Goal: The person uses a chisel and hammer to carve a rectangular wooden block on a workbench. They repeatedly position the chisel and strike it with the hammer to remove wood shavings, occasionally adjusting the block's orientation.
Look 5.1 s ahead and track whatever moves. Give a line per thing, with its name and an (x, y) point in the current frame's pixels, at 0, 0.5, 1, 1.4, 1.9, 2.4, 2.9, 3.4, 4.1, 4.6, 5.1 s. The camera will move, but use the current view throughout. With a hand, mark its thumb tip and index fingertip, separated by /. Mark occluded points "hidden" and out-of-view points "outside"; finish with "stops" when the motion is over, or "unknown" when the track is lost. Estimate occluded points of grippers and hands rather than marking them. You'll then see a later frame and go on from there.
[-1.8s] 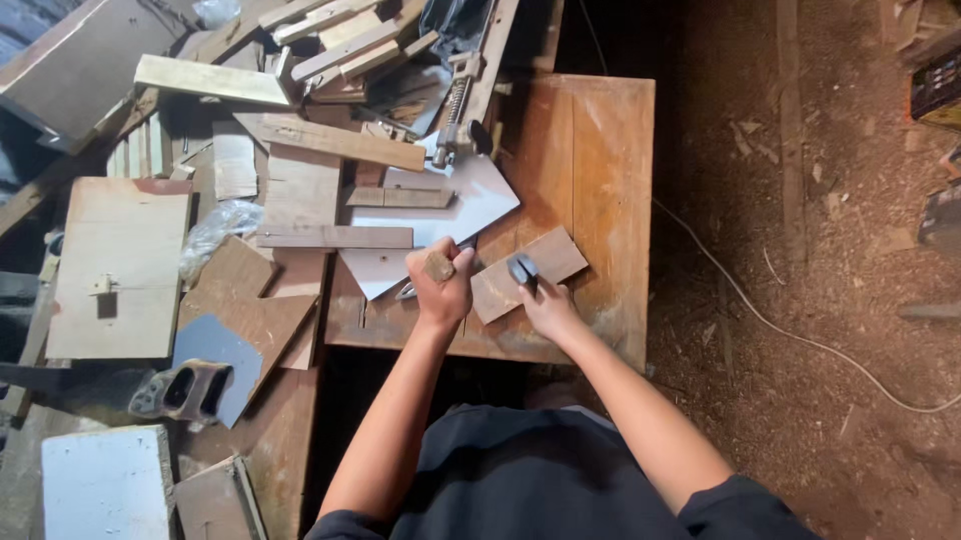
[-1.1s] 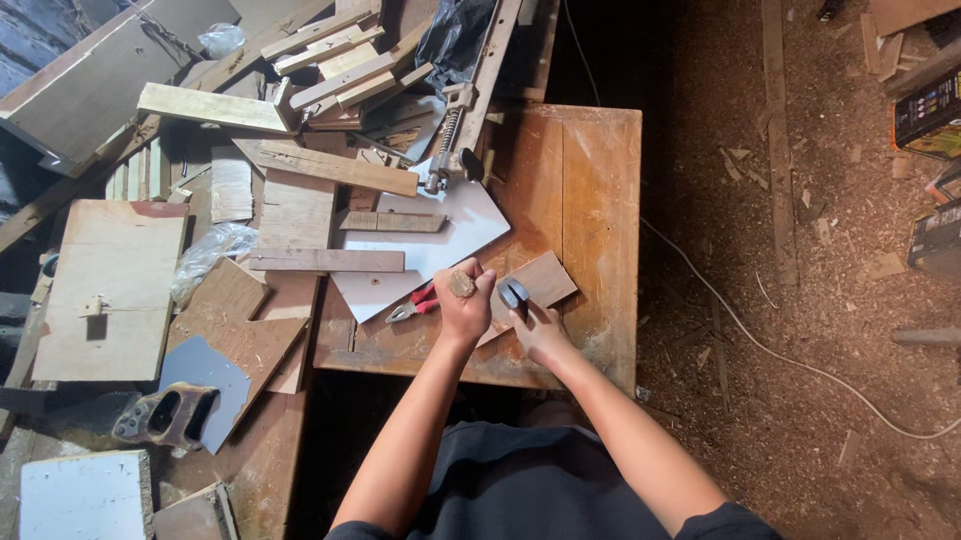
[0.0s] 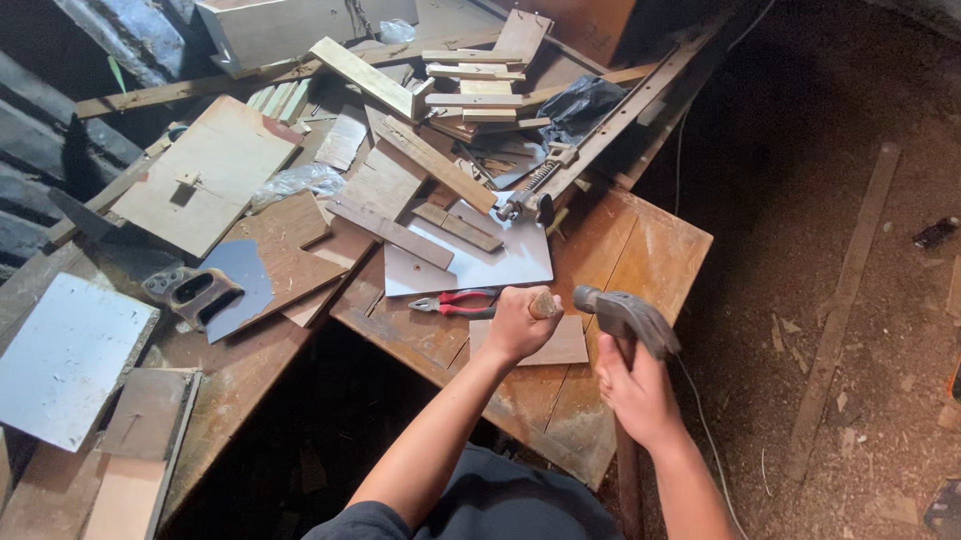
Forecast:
wooden-handled chisel: (532, 310) (553, 325) (550, 322) (551, 324) (552, 325) (550, 322) (545, 320) (545, 319) (549, 324) (551, 322) (463, 306)
claw hammer: (625, 342) (666, 354) (699, 344) (708, 346) (695, 348) (670, 339) (676, 335) (662, 336) (685, 350) (666, 342) (548, 325)
left hand: (561, 301)/(539, 314) (594, 325)/(578, 323) (592, 323)/(575, 322) (592, 324)/(576, 322) (594, 325)/(579, 323) (594, 320)/(574, 326) (583, 320)/(569, 320) (585, 320)/(571, 318) (590, 321)/(572, 323) (592, 321)/(569, 324) (486, 292)/(473, 308)
right hand: (606, 343)/(599, 344) (649, 347)/(635, 366) (685, 338)/(669, 365) (686, 347)/(670, 372) (678, 346)/(669, 384) (652, 343)/(650, 371) (657, 336)/(650, 361) (633, 337)/(638, 371) (650, 334)/(635, 350) (637, 345)/(636, 366) (535, 330)/(540, 323)

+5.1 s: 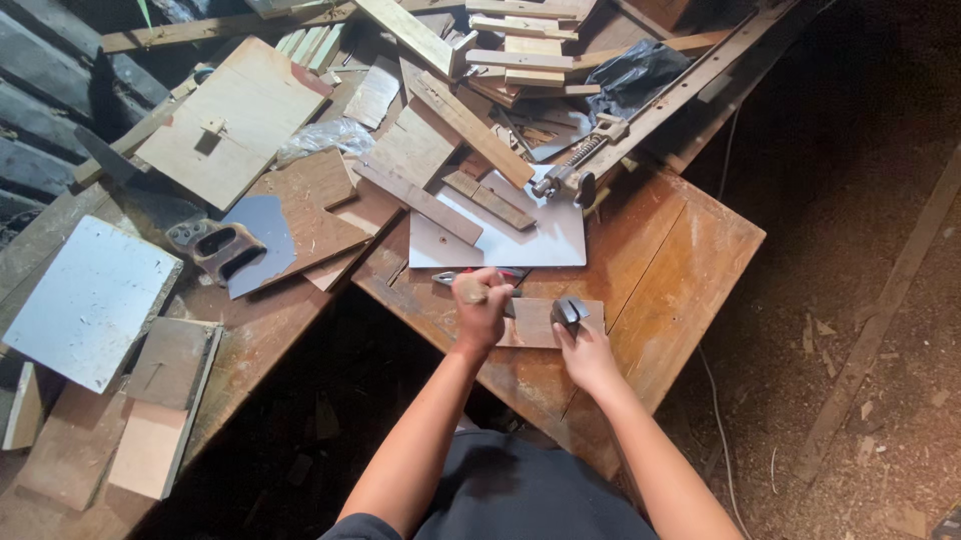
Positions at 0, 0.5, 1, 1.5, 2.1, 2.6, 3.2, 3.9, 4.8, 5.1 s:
wooden-handled chisel: (483, 297) (473, 291) (470, 295) (474, 298) (471, 294) (477, 293) (459, 302) (471, 316) (482, 294) (482, 295)
claw hammer: (571, 318) (576, 319) (576, 321) (562, 323) (559, 318) (562, 320) (546, 312) (549, 324) (545, 328) (570, 325)
left hand: (508, 284)/(494, 300) (501, 285)/(483, 298) (498, 287)/(481, 300) (501, 293)/(484, 302) (498, 291)/(482, 302) (502, 292)/(484, 300) (482, 299)/(471, 311) (494, 311)/(477, 320) (511, 297)/(493, 306) (514, 284)/(506, 303)
right hand: (557, 322)/(563, 315) (563, 328)/(573, 330) (563, 328)/(571, 331) (551, 328)/(557, 326) (544, 324)/(552, 330) (547, 328)/(556, 328) (528, 329)/(549, 313) (536, 343)/(550, 318) (546, 341)/(557, 308) (549, 324)/(557, 327)

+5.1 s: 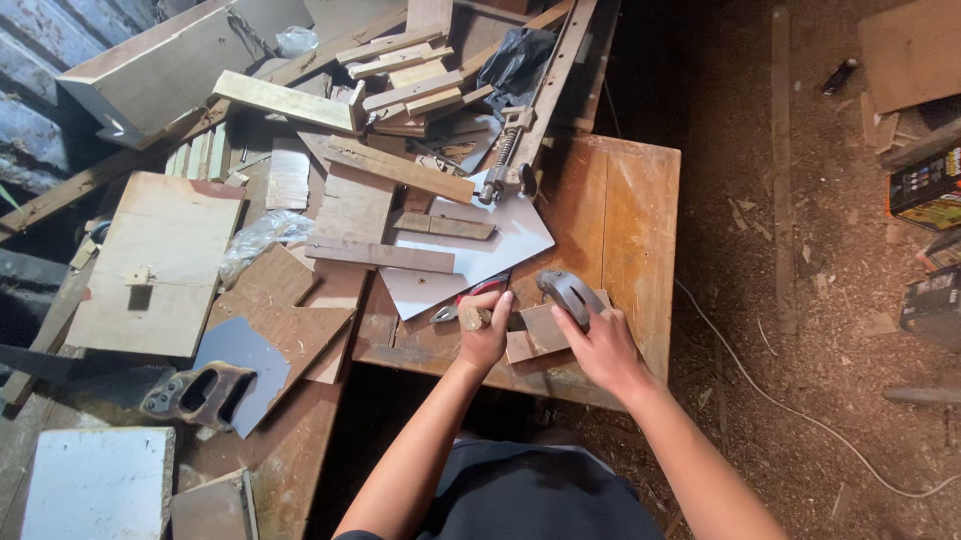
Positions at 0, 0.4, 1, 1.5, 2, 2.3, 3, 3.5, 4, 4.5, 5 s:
wooden-handled chisel: (483, 318) (494, 321) (501, 327) (495, 332) (500, 331) (473, 320) (448, 330) (464, 336) (477, 323) (459, 341) (536, 370)
claw hammer: (574, 305) (528, 357) (475, 370) (468, 376) (477, 369) (578, 313) (545, 330) (537, 329) (543, 322) (519, 329) (554, 316)
rectangular wooden block: (559, 326) (559, 326) (559, 326) (559, 326) (559, 326) (559, 326) (557, 329) (554, 346) (545, 357) (532, 326) (522, 324)
left hand: (508, 294)/(508, 313) (524, 302)/(518, 324) (528, 301)/(515, 324) (524, 314)/(514, 334) (523, 314)/(508, 332) (501, 305)/(491, 325) (464, 306)/(457, 333) (484, 313)/(478, 338) (498, 295)/(492, 324) (473, 314)/(469, 342) (569, 366)/(551, 363)
right hand: (557, 314)/(562, 312) (509, 374)/(527, 361) (488, 396)/(494, 361) (487, 401)/(492, 371) (480, 383)/(490, 369) (541, 328)/(560, 315) (554, 362)/(551, 299) (531, 361)/(548, 332) (523, 368)/(543, 322) (526, 360)/(520, 300) (544, 329)/(550, 327)

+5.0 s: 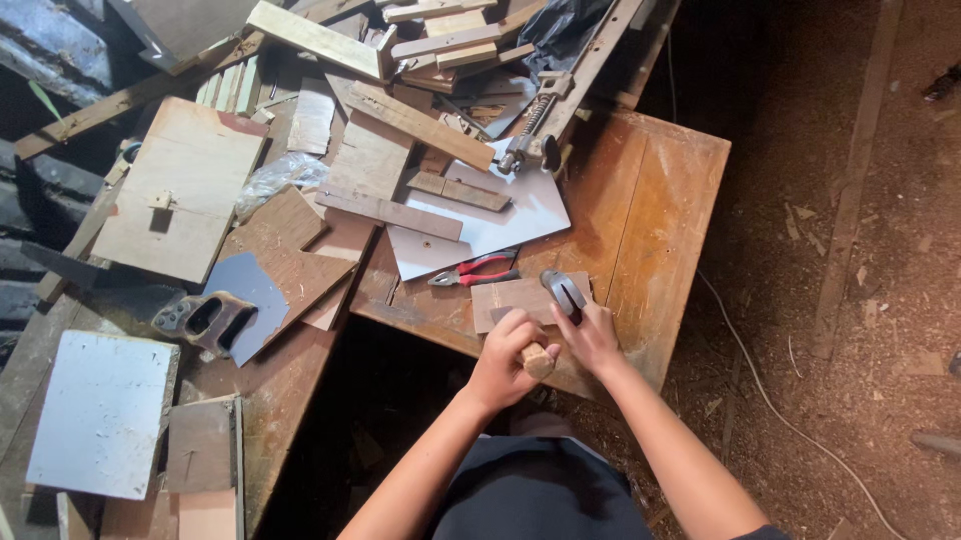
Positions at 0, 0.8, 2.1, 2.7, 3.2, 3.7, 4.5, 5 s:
wooden-handled chisel: (524, 348) (533, 354) (592, 368) (588, 360) (565, 354) (571, 358) (570, 350) (568, 346)
claw hammer: (566, 299) (596, 358) (663, 411) (650, 441) (638, 452) (623, 458) (604, 469) (610, 470)
rectangular wooden block: (532, 301) (565, 292) stops
left hand: (559, 350)/(541, 344) (557, 370)/(546, 357) (621, 399)/(603, 383) (609, 396)/(616, 377) (585, 392)/(581, 374) (587, 395)/(585, 381) (590, 386)/(576, 367) (597, 380)/(590, 370)
right hand: (553, 310)/(561, 309) (560, 350)/(593, 335) (649, 404)/(637, 389) (638, 443)/(622, 429) (627, 450)/(613, 436) (605, 454)/(596, 436) (593, 445)/(578, 449) (597, 456)/(582, 453)

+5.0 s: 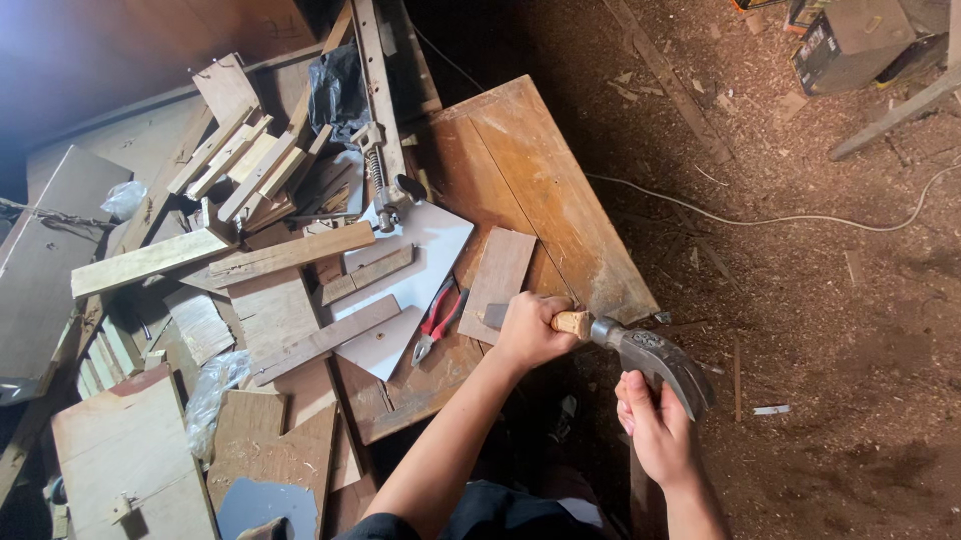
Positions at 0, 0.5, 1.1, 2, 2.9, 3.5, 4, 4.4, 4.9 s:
claw hammer: (650, 375) (667, 374) (695, 377) (662, 361) (698, 380) (729, 392) (728, 392) (652, 362) (648, 366)
right hand: (632, 375)/(621, 384) (645, 375)/(625, 383) (669, 364)/(647, 385) (669, 365)/(651, 394) (679, 364)/(660, 389) (677, 370)/(663, 394) (684, 368)/(662, 395) (638, 363)/(636, 398) (630, 368)/(632, 399)

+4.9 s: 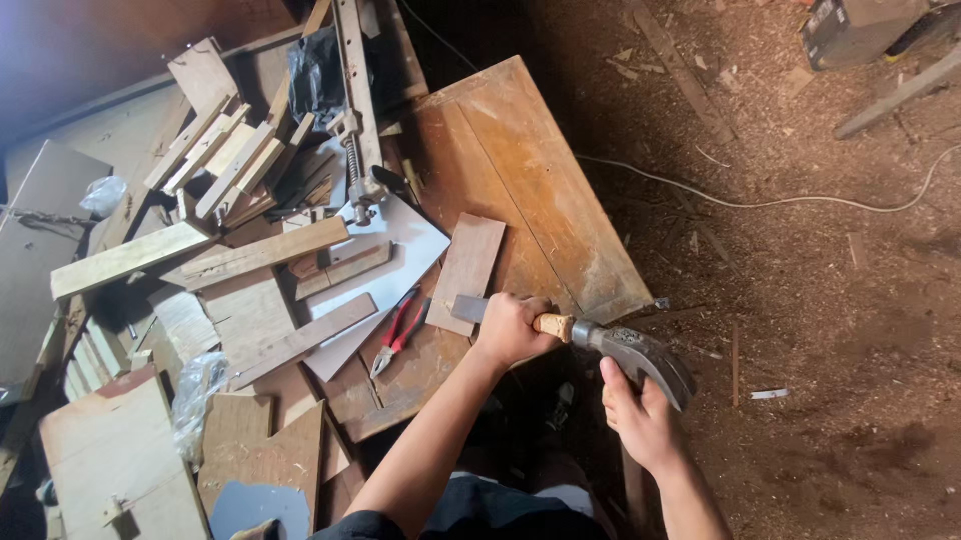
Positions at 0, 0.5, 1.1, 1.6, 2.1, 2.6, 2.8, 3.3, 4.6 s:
wooden-handled chisel: (515, 318) (503, 321) (505, 326) (373, 307) (355, 337) (368, 325) (390, 317) (384, 295) (487, 335)
claw hammer: (631, 369) (611, 365) (681, 377) (538, 316) (468, 287) (479, 291) (478, 295) (481, 297) (597, 392)
rectangular wooden block: (466, 274) (466, 274) (466, 274) (466, 274) (447, 282) (450, 280) (451, 282) (458, 281) (443, 279)
left hand: (556, 328)/(547, 321) (543, 332)/(536, 320) (537, 307)/(513, 323) (390, 282)/(389, 305) (376, 319)/(371, 337) (392, 305)/(388, 321) (413, 301)/(409, 313) (409, 288)/(399, 297) (527, 340)/(516, 340)
right hand: (613, 372)/(616, 402) (587, 369)/(590, 372) (658, 357)/(650, 387) (514, 329)/(528, 347) (447, 325)/(481, 289) (463, 324)/(495, 291) (455, 329)/(487, 294) (458, 327)/(494, 282) (560, 388)/(564, 403)

